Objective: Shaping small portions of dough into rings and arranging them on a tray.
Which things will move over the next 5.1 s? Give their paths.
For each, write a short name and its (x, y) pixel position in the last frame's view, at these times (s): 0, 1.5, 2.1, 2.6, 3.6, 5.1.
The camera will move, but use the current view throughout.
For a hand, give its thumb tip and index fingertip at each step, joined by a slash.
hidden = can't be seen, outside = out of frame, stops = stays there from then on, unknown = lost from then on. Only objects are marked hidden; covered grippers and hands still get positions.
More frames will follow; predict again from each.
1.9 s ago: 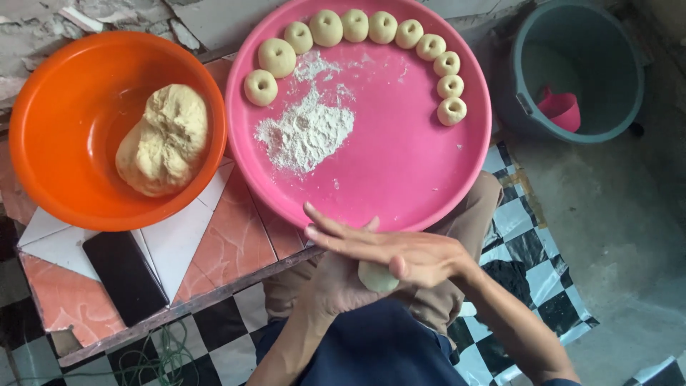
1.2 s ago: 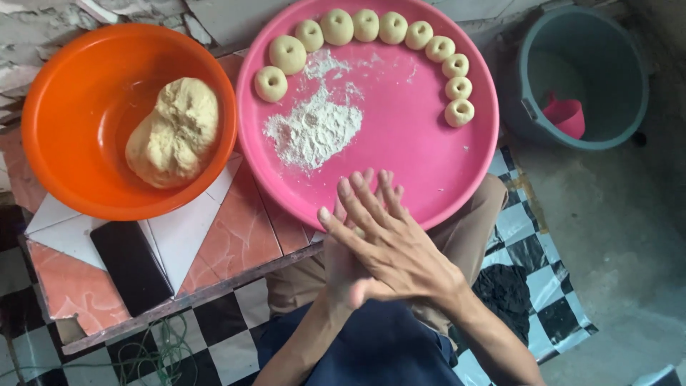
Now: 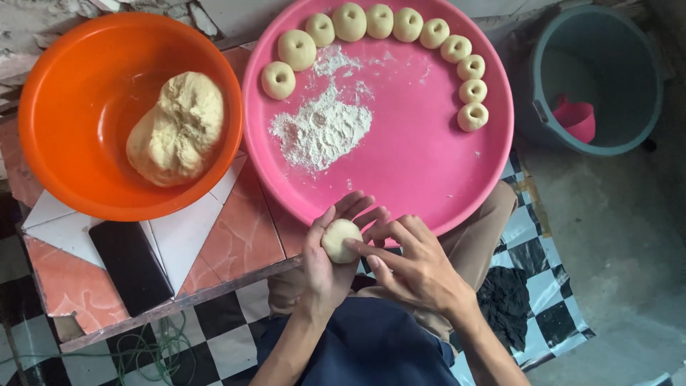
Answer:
small dough piece: (342, 241) (358, 243) (355, 244) (348, 247) (343, 245) (339, 237)
left hand: (331, 209)/(357, 193) (352, 207)/(387, 209) (350, 207)/(385, 210) (318, 223)/(361, 225) (327, 215)/(361, 230) (321, 202)/(346, 206)
right hand: (372, 256)/(351, 252) (373, 270)/(367, 251) (364, 278)/(358, 255) (355, 268)/(354, 247) (343, 272)/(351, 251) (365, 216)/(367, 221)

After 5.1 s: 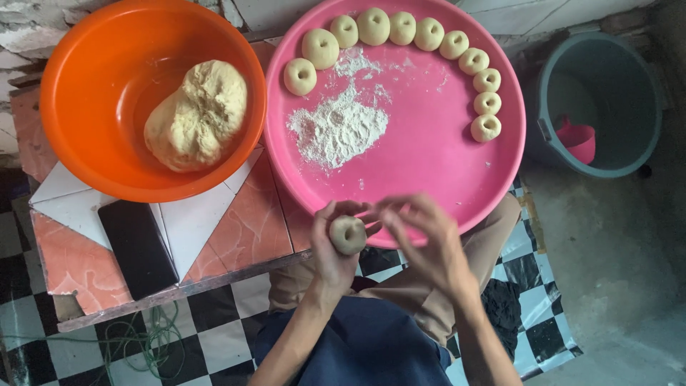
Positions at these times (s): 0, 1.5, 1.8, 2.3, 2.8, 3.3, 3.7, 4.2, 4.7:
small dough piece: (347, 235) (360, 261) (363, 254) (362, 242) (364, 243) (370, 242) (363, 244) (372, 242) (378, 240)
left hand: (332, 199)/(356, 204) (355, 209)/(384, 235) (355, 213)/(393, 225) (326, 207)/(390, 225) (339, 200)/(390, 222) (356, 196)/(398, 210) (346, 202)/(392, 213) (361, 202)/(402, 213) (338, 201)/(382, 193)
right hand: (378, 215)/(380, 220) (353, 286)/(376, 264) (377, 285)/(370, 255) (366, 282)/(367, 247) (359, 272)/(369, 256) (373, 266)/(377, 249) (356, 285)/(368, 252) (379, 286)/(383, 249) (367, 269)/(378, 247)

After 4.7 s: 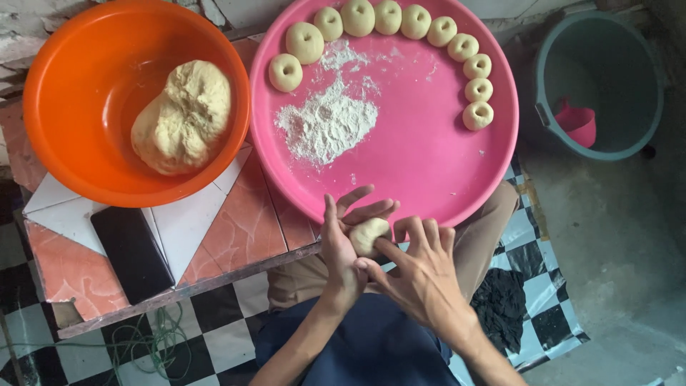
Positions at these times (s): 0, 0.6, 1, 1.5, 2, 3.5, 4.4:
small dough piece: (369, 237) (368, 235) (360, 239) (356, 226) (351, 239) (346, 244) (358, 244)
left hand: (326, 200)/(371, 188) (344, 197)/(391, 205) (340, 204)/(385, 215) (331, 198)/(372, 204) (333, 201)/(377, 202) (323, 208)/(371, 215) (339, 206)/(377, 198)
right hand: (359, 268)/(370, 245) (376, 276)/(375, 244) (354, 275)/(365, 244) (349, 262)/(359, 232) (349, 258)/(359, 250) (354, 273)/(355, 248) (351, 275)/(356, 247)

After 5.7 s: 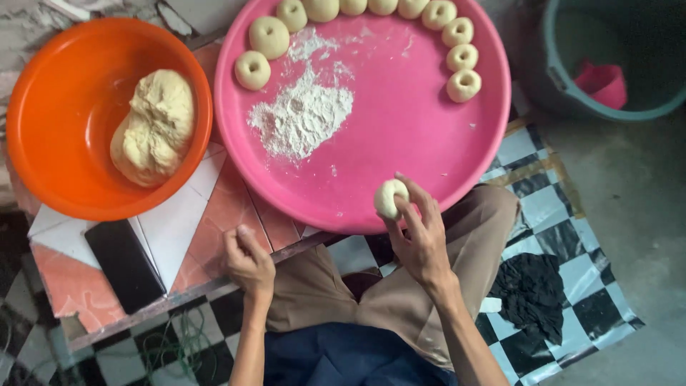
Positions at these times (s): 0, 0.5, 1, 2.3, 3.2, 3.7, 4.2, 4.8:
small dough piece: (391, 199) (385, 182) (377, 182) (341, 175) (348, 202) (345, 202) (343, 201) (344, 214)
left hand: (238, 233)/(253, 240) (241, 223)/(249, 229) (247, 219)/(254, 224) (322, 148)/(354, 151) (340, 160)/(360, 188) (335, 161)/(368, 197) (317, 162)/(365, 182) (293, 177)/(364, 202)
right hand: (383, 213)/(392, 204) (382, 197)/(388, 181) (374, 196)/(380, 176) (358, 217)/(365, 181) (349, 230)/(347, 197) (333, 232)/(346, 208) (355, 222)/(351, 209) (343, 235)/(324, 219)

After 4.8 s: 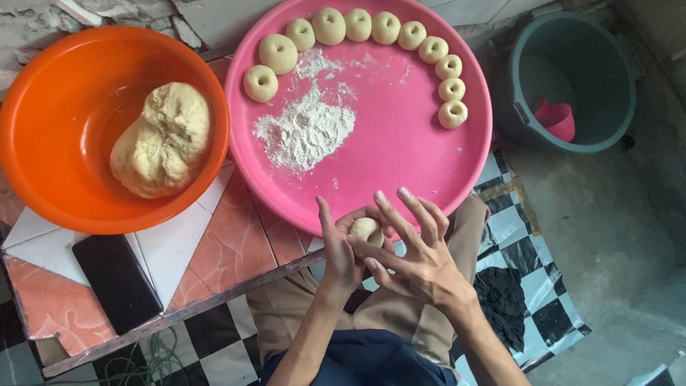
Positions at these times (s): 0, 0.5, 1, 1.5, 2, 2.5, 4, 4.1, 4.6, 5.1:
small dough piece: (367, 234) (369, 254) (365, 234) (365, 233) (359, 232) (362, 235) (366, 240) (366, 240) (361, 228) (359, 229)
left hand: (314, 200)/(382, 222) (327, 197)/(408, 218) (358, 194)/(386, 197) (359, 206)/(375, 187) (341, 193)/(381, 215) (347, 199)/(376, 209) (340, 198)/(395, 194) (339, 198)/(396, 195) (314, 209)/(371, 190) (303, 239)/(353, 193)
right hand: (367, 253)/(351, 239) (376, 250)/(366, 238) (406, 251)/(381, 227) (373, 248)/(372, 236) (360, 265)/(367, 235) (363, 274)/(360, 226) (381, 250)/(379, 232) (383, 251)/(378, 230) (370, 258)/(365, 239) (356, 254)/(355, 245)

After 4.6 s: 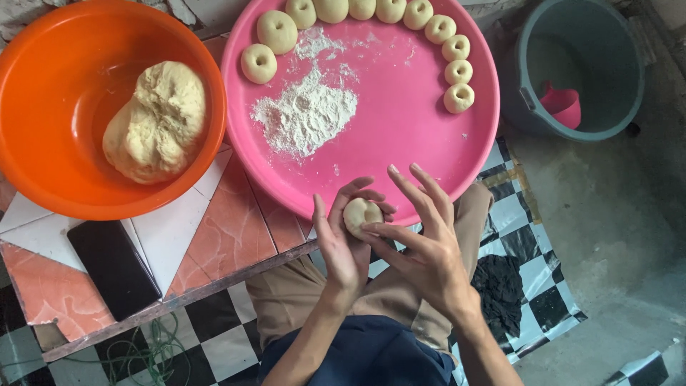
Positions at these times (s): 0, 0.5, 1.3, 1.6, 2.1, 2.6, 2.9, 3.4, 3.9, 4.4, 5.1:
small dough piece: (362, 218) (361, 219) (361, 227) (361, 232) (367, 234) (355, 234) (358, 230) (365, 220) (360, 234) (365, 217) (354, 211)
left hand: (314, 197)/(373, 179) (302, 228)/(355, 182) (305, 240)/(352, 192) (325, 201)/(378, 181) (338, 188)/(397, 199) (332, 193)/(374, 218) (345, 190)/(372, 221) (332, 193)/(367, 192) (345, 191)/(369, 210) (336, 187)/(371, 190) (332, 180)/(356, 192)
right hand: (371, 250)/(367, 229) (356, 245)/(356, 236) (353, 246)/(354, 241) (382, 255)/(379, 236) (382, 253)/(365, 231) (358, 264)/(356, 238) (359, 256)/(361, 237) (361, 257)/(364, 222) (355, 271)/(359, 236) (373, 254)/(372, 224) (378, 226)/(374, 213)

